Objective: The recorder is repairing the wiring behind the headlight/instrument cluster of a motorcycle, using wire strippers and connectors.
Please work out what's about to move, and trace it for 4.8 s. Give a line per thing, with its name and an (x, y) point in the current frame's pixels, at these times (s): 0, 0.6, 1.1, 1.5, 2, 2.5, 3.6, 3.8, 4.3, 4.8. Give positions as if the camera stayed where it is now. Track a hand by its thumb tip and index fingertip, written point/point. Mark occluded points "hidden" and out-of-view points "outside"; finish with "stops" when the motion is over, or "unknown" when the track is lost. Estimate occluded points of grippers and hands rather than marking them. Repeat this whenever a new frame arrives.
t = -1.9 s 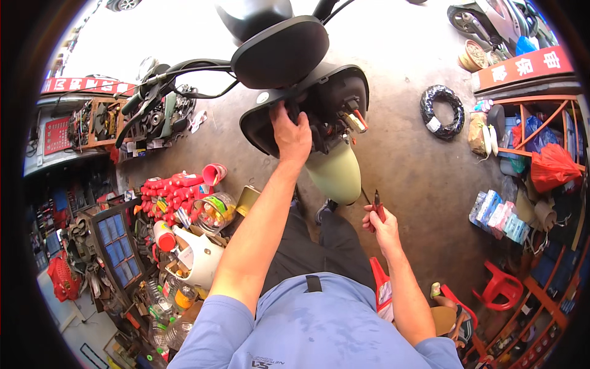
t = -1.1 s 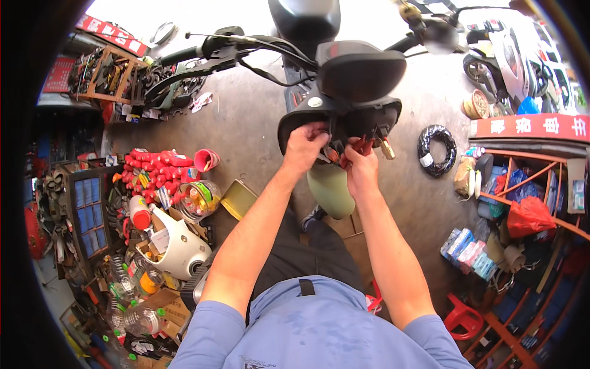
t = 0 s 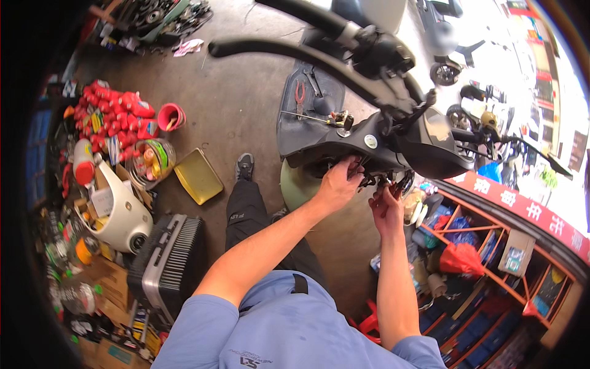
red-handled wire cutters: (394, 191) (391, 191) (383, 182) hidden hidden hidden hidden hidden hidden hidden
black brake cable with metal end: (422, 106) (422, 106) (432, 102) (449, 113) (452, 113) (451, 126) (327, 130) (321, 108) (313, 78) (304, 85)
left hand: (360, 172)/(361, 166) (362, 169)/(361, 158) (352, 108)/(355, 103) (384, 133)/(384, 121) (384, 112)/(381, 104) (372, 129)/(379, 120) (384, 138)/(380, 126) (384, 128)/(382, 114) (374, 108)/(386, 99) (372, 118)/(379, 107)
right hand: (386, 187)/(390, 184) (378, 191)/(380, 186) (375, 182)/(373, 175) (377, 174)/(380, 169) (381, 175)/(383, 168) (379, 176)/(380, 169) (375, 167)/(371, 167) (376, 169)/(377, 165) (375, 179)/(382, 171) (379, 180)/(385, 172)

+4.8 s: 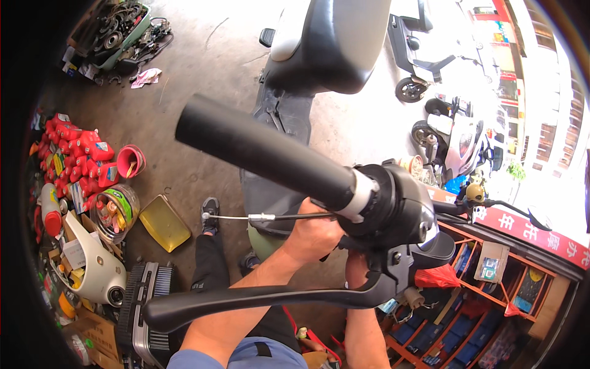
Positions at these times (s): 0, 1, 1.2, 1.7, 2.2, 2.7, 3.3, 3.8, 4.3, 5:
black brake cable with metal end: (278, 217) (302, 228) (302, 250) (307, 235) (310, 239) (311, 240) (312, 237) (310, 238) (311, 239) (306, 238)
left hand: (355, 221)/(363, 209) (359, 223)/(351, 216) (363, 226)/(356, 222) (364, 222)/(360, 214) stops
right hand: (354, 245)/(359, 235) (356, 240)/(359, 231) (357, 239)/(359, 229) (359, 229)/(361, 220) (358, 232)/(360, 223) (347, 256)/(349, 247) (357, 244)/(358, 235) (359, 244)/(359, 235) (357, 244)/(357, 235) (358, 231)/(358, 222)

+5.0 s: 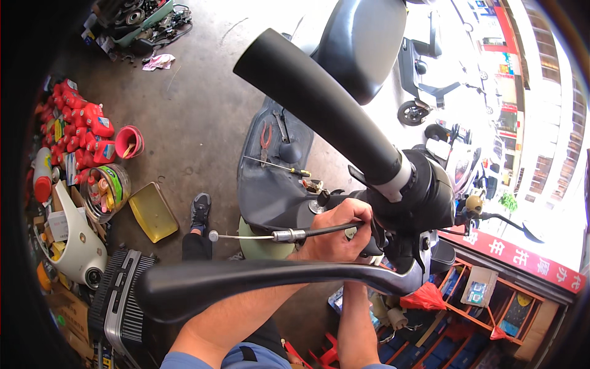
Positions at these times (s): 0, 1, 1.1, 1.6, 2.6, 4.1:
red-handled wire cutters: hidden (338, 267) (334, 269) (336, 290) (330, 262) (349, 244)
black brake cable with metal end: (306, 233) (353, 295) (357, 292) (297, 189) (310, 170) (345, 121)
left hand: (367, 223)/(366, 216) (375, 249)/(379, 242) (366, 249)/(377, 241) (368, 214)/(364, 207) (346, 223)/(345, 222) (302, 243)/(299, 230)
right hand: (354, 239)/(354, 230) (326, 264)/(325, 265) (324, 274)/(322, 273) (328, 292)/(326, 290) (324, 267)/(327, 257) (339, 251)/(343, 239)

